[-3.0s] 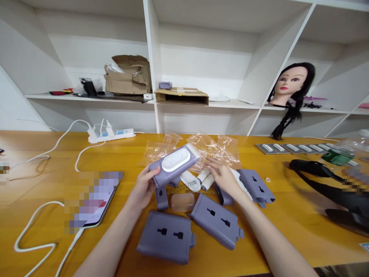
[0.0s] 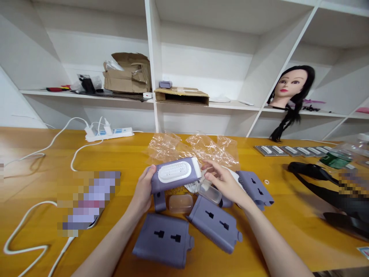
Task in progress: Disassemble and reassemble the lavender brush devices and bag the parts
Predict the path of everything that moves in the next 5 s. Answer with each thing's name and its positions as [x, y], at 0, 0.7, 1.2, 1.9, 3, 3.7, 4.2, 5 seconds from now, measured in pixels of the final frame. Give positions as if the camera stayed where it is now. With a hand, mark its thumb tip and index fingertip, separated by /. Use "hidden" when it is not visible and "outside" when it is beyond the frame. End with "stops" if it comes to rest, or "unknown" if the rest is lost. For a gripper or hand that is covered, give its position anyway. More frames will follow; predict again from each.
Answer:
lavender brush device with white bristles: [175, 174] [183, 181] [186, 174] [188, 178] [191, 178] [192, 178] [191, 175] [188, 178]
white oblong brush end attachment: [197, 167] [207, 170] [212, 166] [217, 167] [219, 166] [221, 165] [218, 164] [213, 165]
left hand: [157, 164]/[161, 166] [161, 169]/[165, 177] [165, 172]/[169, 166] [174, 180]/[175, 174] [176, 181]/[177, 173] [174, 186]/[177, 176] [172, 173]/[176, 172] [167, 171]/[173, 176]
right hand: [205, 174]/[200, 164] [201, 167]/[199, 162] [206, 164]/[204, 160] [209, 168]/[210, 155] [213, 166]/[212, 154] [216, 166]/[213, 154] [212, 164]/[211, 154] [209, 165]/[206, 155]

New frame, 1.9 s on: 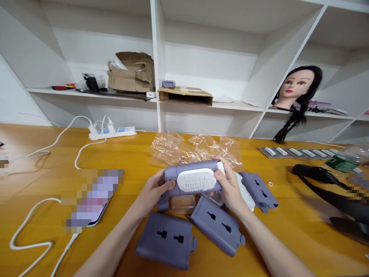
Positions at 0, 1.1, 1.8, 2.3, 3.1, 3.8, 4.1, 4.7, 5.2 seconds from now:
left hand: [178, 181]/[179, 175] [180, 182]/[181, 174] [177, 186]/[180, 176] [175, 173]/[179, 172] [170, 171]/[176, 176] [177, 177]/[178, 172] [178, 184]/[181, 176] [178, 188]/[180, 178] [171, 172]/[171, 186]
right hand: [213, 169]/[213, 156] [217, 167]/[216, 154] [220, 167]/[217, 155] [216, 165]/[215, 155] [213, 166]/[210, 156] [216, 165]/[213, 155] [216, 165]/[213, 156] [217, 165]/[213, 155] [212, 167]/[207, 162]

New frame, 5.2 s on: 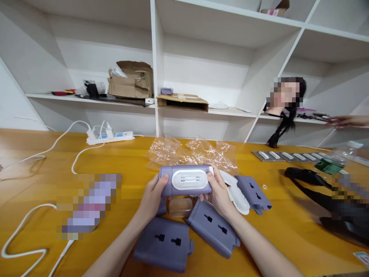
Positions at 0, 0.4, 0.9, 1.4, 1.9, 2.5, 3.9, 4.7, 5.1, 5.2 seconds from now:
lavender brush device with white bristles: [186, 181] [186, 182] [185, 185] [185, 189] [182, 187] [178, 191] [164, 237] [175, 236] [163, 211] [159, 204]
white oblong brush end attachment: [211, 172] [211, 171] [212, 173] [210, 173] [205, 176] [204, 185] [197, 204] [202, 202] [203, 185] [205, 180]
left hand: [169, 175]/[169, 188] [167, 172]/[170, 187] [167, 173]/[169, 174] [169, 174]/[169, 181] [167, 172]/[165, 181] [166, 171]/[166, 179] [184, 200]/[193, 200] [190, 198]/[199, 200] unknown
right hand: [208, 170]/[203, 166] [207, 170]/[202, 166] [213, 174]/[205, 169] [210, 172]/[205, 172] [207, 172]/[201, 163] [195, 205]/[194, 168] [190, 197]/[186, 206] [198, 187]/[205, 204] [203, 170]/[199, 183] [208, 168]/[202, 179]

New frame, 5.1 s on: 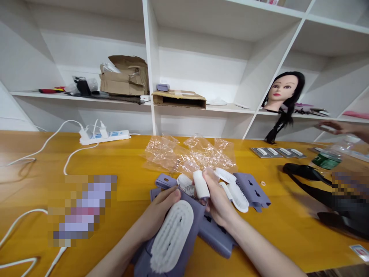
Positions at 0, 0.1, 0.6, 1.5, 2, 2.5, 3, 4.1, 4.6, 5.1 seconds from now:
lavender brush device with white bristles: [159, 214] [155, 207] [145, 185] [144, 185] [144, 185] [154, 185] [171, 182] [167, 179] [165, 182] [168, 180]
white oblong brush end attachment: [201, 185] [204, 181] [213, 166] [244, 211] [244, 225] [243, 221] [242, 218] stops
right hand: [201, 169]/[197, 183] [206, 167]/[201, 178] [218, 158]/[213, 162] [234, 195]/[240, 201] [235, 214]/[240, 210] [212, 197]/[211, 190] [190, 190]/[192, 172] [177, 209]/[181, 196] [174, 215]/[174, 196] [174, 213]/[184, 207]

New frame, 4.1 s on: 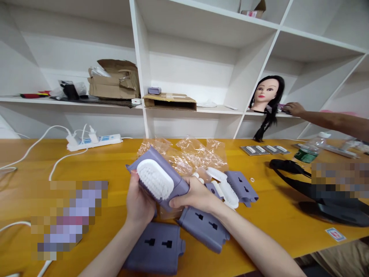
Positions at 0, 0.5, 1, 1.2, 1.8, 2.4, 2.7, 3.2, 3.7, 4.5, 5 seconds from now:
left hand: [133, 168]/[147, 160] [131, 165]/[156, 162] [137, 174]/[168, 171] [139, 171]/[168, 171] [140, 171]/[164, 168] [138, 168]/[164, 168] [138, 165]/[156, 162] [158, 168]/[161, 168] [165, 176]/[159, 170] [169, 174]/[152, 161] [170, 176]/[159, 164]
right hand: [168, 208]/[172, 195] [164, 213]/[166, 196] [165, 212]/[174, 205] [167, 212]/[175, 205] [170, 214]/[182, 212] [169, 213]/[176, 209] [163, 212]/[170, 173] [175, 192]/[174, 186] [177, 196]/[174, 181] [177, 190]/[179, 176] [175, 193]/[175, 183]

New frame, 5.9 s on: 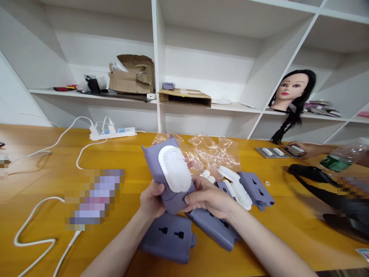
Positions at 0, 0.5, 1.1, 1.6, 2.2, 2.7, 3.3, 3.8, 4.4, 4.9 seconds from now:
lavender brush device with white bristles: [170, 175] [170, 177] [181, 164] [172, 168] [175, 168] [173, 167] [175, 174] [174, 174] [174, 172] [174, 167]
left hand: [166, 180]/[177, 162] [161, 177]/[178, 163] [161, 161]/[165, 150] [175, 171]/[178, 162] [182, 178]/[178, 168] [179, 175]/[176, 169] [173, 191]/[180, 170] [177, 191]/[182, 169] [179, 185]/[180, 171] [182, 178]/[178, 168]
right hand: [184, 203]/[178, 184] [186, 209]/[182, 192] [188, 189]/[191, 175] [177, 208]/[190, 171] [181, 204]/[187, 178] [176, 199]/[183, 175] [192, 202]/[187, 174] [193, 199]/[187, 171] [193, 190]/[185, 178] [178, 203]/[182, 175]

